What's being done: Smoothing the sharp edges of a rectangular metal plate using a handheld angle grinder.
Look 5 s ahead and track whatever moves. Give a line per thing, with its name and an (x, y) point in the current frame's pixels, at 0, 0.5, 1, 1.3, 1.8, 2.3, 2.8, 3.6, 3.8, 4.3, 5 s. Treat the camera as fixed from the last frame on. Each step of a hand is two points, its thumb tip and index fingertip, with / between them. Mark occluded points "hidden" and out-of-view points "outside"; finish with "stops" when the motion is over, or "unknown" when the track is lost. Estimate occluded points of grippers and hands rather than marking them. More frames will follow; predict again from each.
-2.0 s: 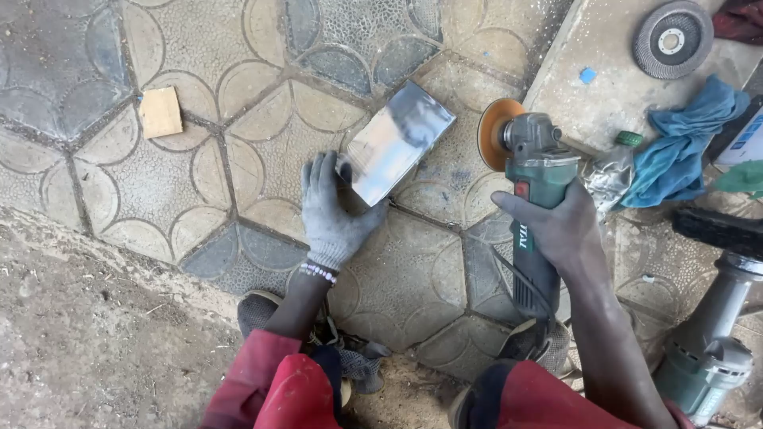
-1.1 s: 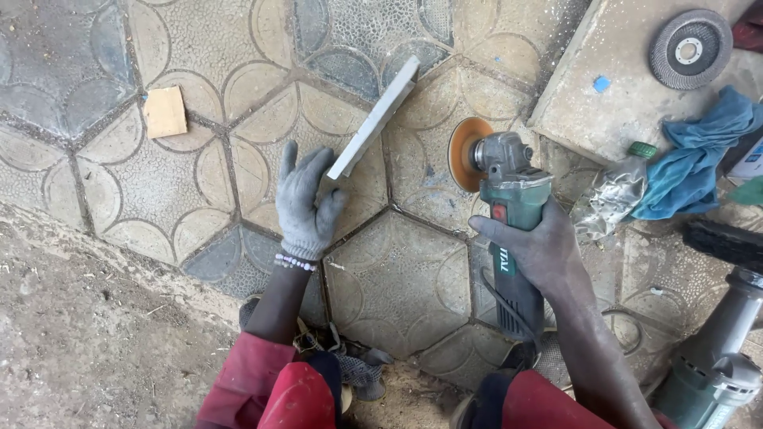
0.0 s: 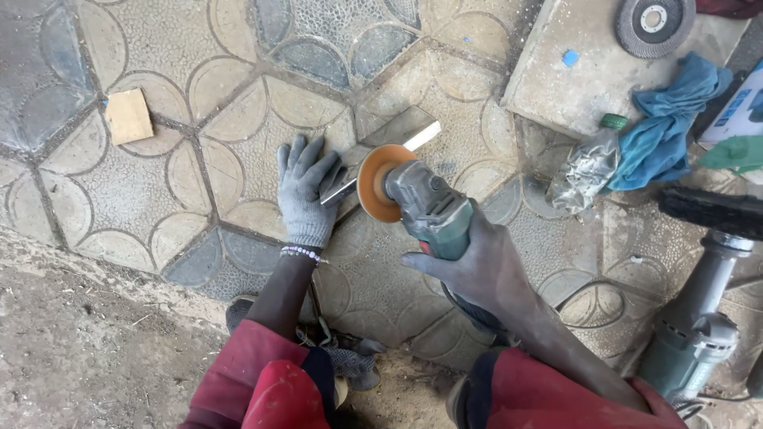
shiny rectangular metal plate: (379, 155) (379, 179) (394, 176) (388, 174) (379, 186) (376, 187) (373, 186) (377, 192) (362, 184) (370, 189) (369, 185)
green angle grinder with orange disc: (444, 229) (476, 215) (523, 210) (515, 232) (468, 247) (460, 239) (459, 234) (491, 169) (490, 172) (472, 232) (456, 228)
left hand: (347, 169)/(336, 154) (334, 171)/(336, 156) (373, 190)/(370, 168) (364, 191)/(376, 169) (356, 206)/(365, 186) (357, 210)/(366, 188) (353, 206)/(364, 187) (340, 210)/(361, 185) (329, 207)/(351, 181) (350, 210)/(356, 187) (357, 211)/(361, 188)
right hand: (408, 261)/(452, 222) (420, 238)/(467, 213) (477, 220)/(524, 200) (467, 249)/(504, 224) (430, 279)/(470, 250) (425, 266)/(467, 234) (426, 265)/(459, 225) (466, 198)/(513, 162) (469, 203)/(512, 166) (436, 268)/(460, 217) (411, 264)/(447, 230)

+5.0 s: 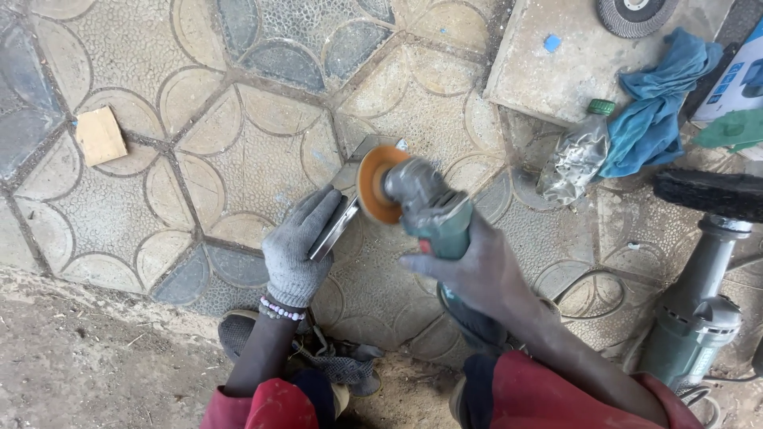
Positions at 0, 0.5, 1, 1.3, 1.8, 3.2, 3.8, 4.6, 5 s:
shiny rectangular metal plate: (349, 191) (346, 193) (343, 196) (338, 206) (348, 198) (354, 186) (351, 186) (343, 157) (363, 140)
green angle grinder with orange disc: (441, 229) (436, 228) (432, 242) (428, 235) (444, 223) (456, 226) (485, 188) (443, 234) (433, 233)
left hand: (339, 218)/(341, 193) (335, 216)/(337, 192) (334, 216)/(338, 191) (337, 214)/(340, 191) (335, 215)/(340, 191) (333, 214)/(338, 189) (339, 211)/(340, 177) (320, 201)/(324, 170) (322, 225)/(337, 178)
right hand: (396, 269)/(433, 231) (393, 273)/(431, 229) (394, 281)/(425, 233) (393, 279)/(424, 233) (398, 265)/(433, 220) (413, 268)/(449, 231) (436, 221)/(483, 180) (417, 285)/(450, 218) (409, 281)/(453, 222)

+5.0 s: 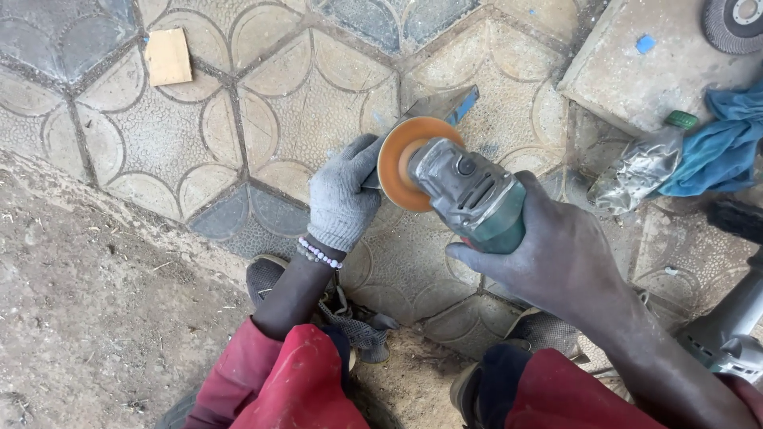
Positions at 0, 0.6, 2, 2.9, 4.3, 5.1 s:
shiny rectangular metal plate: (432, 110) (430, 105) (379, 173) (379, 179) (381, 173) (374, 169)
green angle grinder with orange disc: (489, 214) (475, 213) (483, 190) (474, 176) (488, 176) (482, 172)
left hand: (372, 188)/(396, 144) (382, 179)/(387, 144) (397, 173)/(392, 137) (399, 170)/(386, 143) (376, 156)/(380, 135) (374, 166)/(381, 142)
right hand: (454, 257)/(511, 208) (439, 255)/(494, 200) (449, 234)/(505, 185) (445, 223)/(499, 161) (456, 214)/(503, 157) (449, 205)/(501, 152)

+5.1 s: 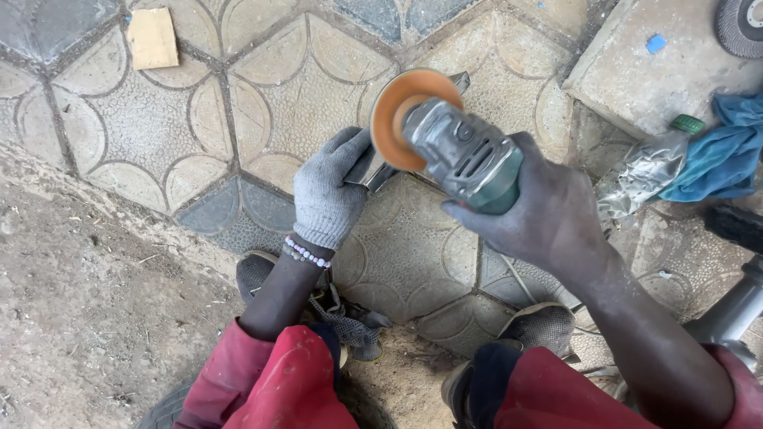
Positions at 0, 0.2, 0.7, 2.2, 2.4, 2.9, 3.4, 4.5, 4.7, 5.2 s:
shiny rectangular metal plate: (372, 167) (363, 172) (366, 167) (375, 158) (378, 154) (376, 123) (378, 124) (358, 128) (367, 137) (384, 150)
green angle grinder with orange disc: (484, 174) (475, 186) (478, 185) (493, 161) (495, 157) (552, 207) (544, 236) (523, 241) stops
small blue polishing compound piece: (656, 44) (656, 44) (656, 44) (656, 44) (656, 44) (656, 44) (656, 44) (656, 44) (656, 44) (552, 105)
left hand: (372, 163)/(380, 139) (364, 168)/(377, 142) (378, 158)/(377, 135) (377, 153)/(371, 131) (364, 153)/(370, 129) (331, 163)/(345, 131) (339, 171)/(355, 133) (329, 173)/(331, 152) (333, 183)/(344, 151) (337, 206)/(359, 162)
right hand: (449, 206)/(504, 153) (444, 222)/(495, 157) (444, 215)/(499, 161) (453, 198)/(508, 136) (458, 193)/(513, 130) (495, 231)/(521, 196) (547, 215)/(502, 215) (504, 224)/(511, 242) (570, 177)/(568, 186) (637, 39)/(648, 48)

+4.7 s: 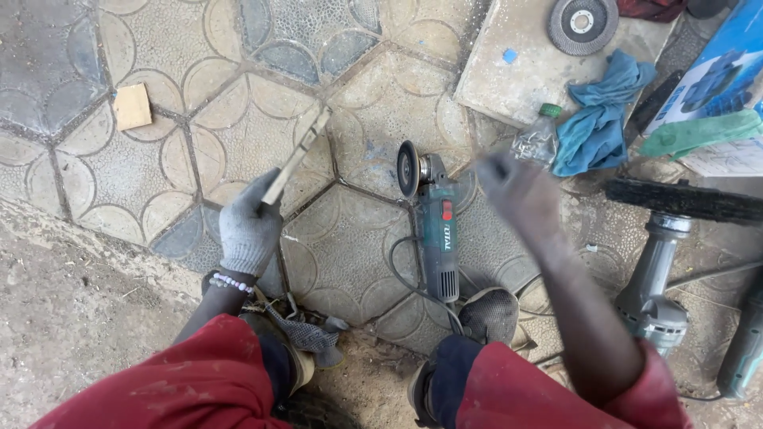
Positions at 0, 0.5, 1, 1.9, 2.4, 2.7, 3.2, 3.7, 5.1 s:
shiny rectangular metal plate: (296, 155) (314, 164) (319, 162) (312, 161) (314, 159) (316, 166) (311, 165) (310, 165) (316, 167)
green angle grinder with orange disc: (438, 223) (438, 223) (438, 223) (438, 223) (438, 223) (438, 223) (438, 223) (438, 223) (451, 213)
small blue polishing compound piece: (509, 56) (425, 105) (313, 168) (295, 149) (286, 161) (311, 137) hidden hidden (463, 80)
left hand: (272, 195)/(277, 168) (279, 216)/(292, 176) (287, 200)/(300, 170) (284, 199)/(297, 165) (280, 203)/(294, 167) (285, 205)/(293, 167) (279, 197)/(288, 165) (279, 196)/(288, 164) (284, 204)/(292, 168)
right hand: (470, 166)/(480, 178) (509, 57)/(523, 63) (322, 172)/(319, 164) (341, 167)/(304, 157) (339, 184)/(290, 175) (358, 174)/(315, 150) (368, 153)/(326, 121) (359, 153)/(324, 125) (436, 259)/(461, 217)

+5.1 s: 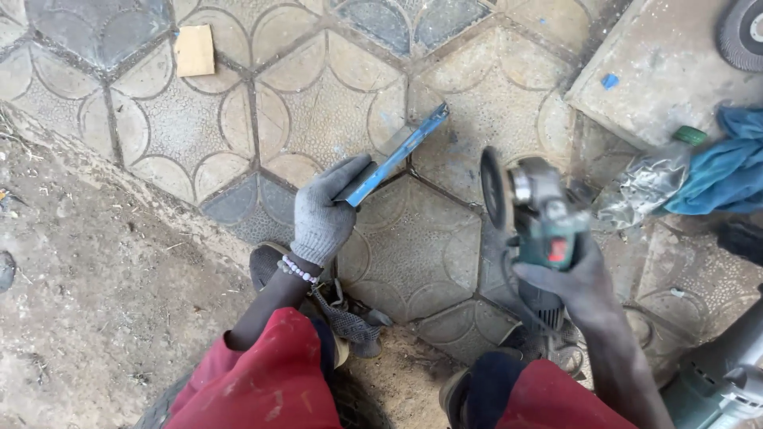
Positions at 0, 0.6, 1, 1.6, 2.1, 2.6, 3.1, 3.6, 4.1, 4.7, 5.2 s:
shiny rectangular metal plate: (393, 155) (372, 139) (377, 108) (382, 88) (382, 94) (361, 90) (351, 83) (350, 84) (366, 101) (359, 111) (344, 87)
green angle grinder with orange disc: (545, 238) (569, 262) (625, 315) (463, 271) (504, 272) (436, 295) (448, 313) (458, 316) (488, 301) (494, 309) (504, 322)
left hand: (351, 189)/(368, 152) (316, 161)/(341, 133) (315, 101)/(336, 97) (337, 86)/(355, 79) (331, 88)/(348, 93) (336, 90)/(336, 108) (332, 86)/(342, 106) (327, 92)/(346, 103) (345, 91)/(366, 87) (322, 95)/(368, 89) (328, 84)/(351, 97)
right hand: (509, 280)/(542, 235) (709, 261)/(697, 220) (548, 208)/(574, 163) (437, 175)/(458, 152) (419, 182)/(452, 167) (386, 187)/(432, 169) (378, 191)/(415, 171) (380, 196)/(414, 170) (402, 195)/(432, 174) (399, 206)/(431, 172) (385, 208)/(419, 179)

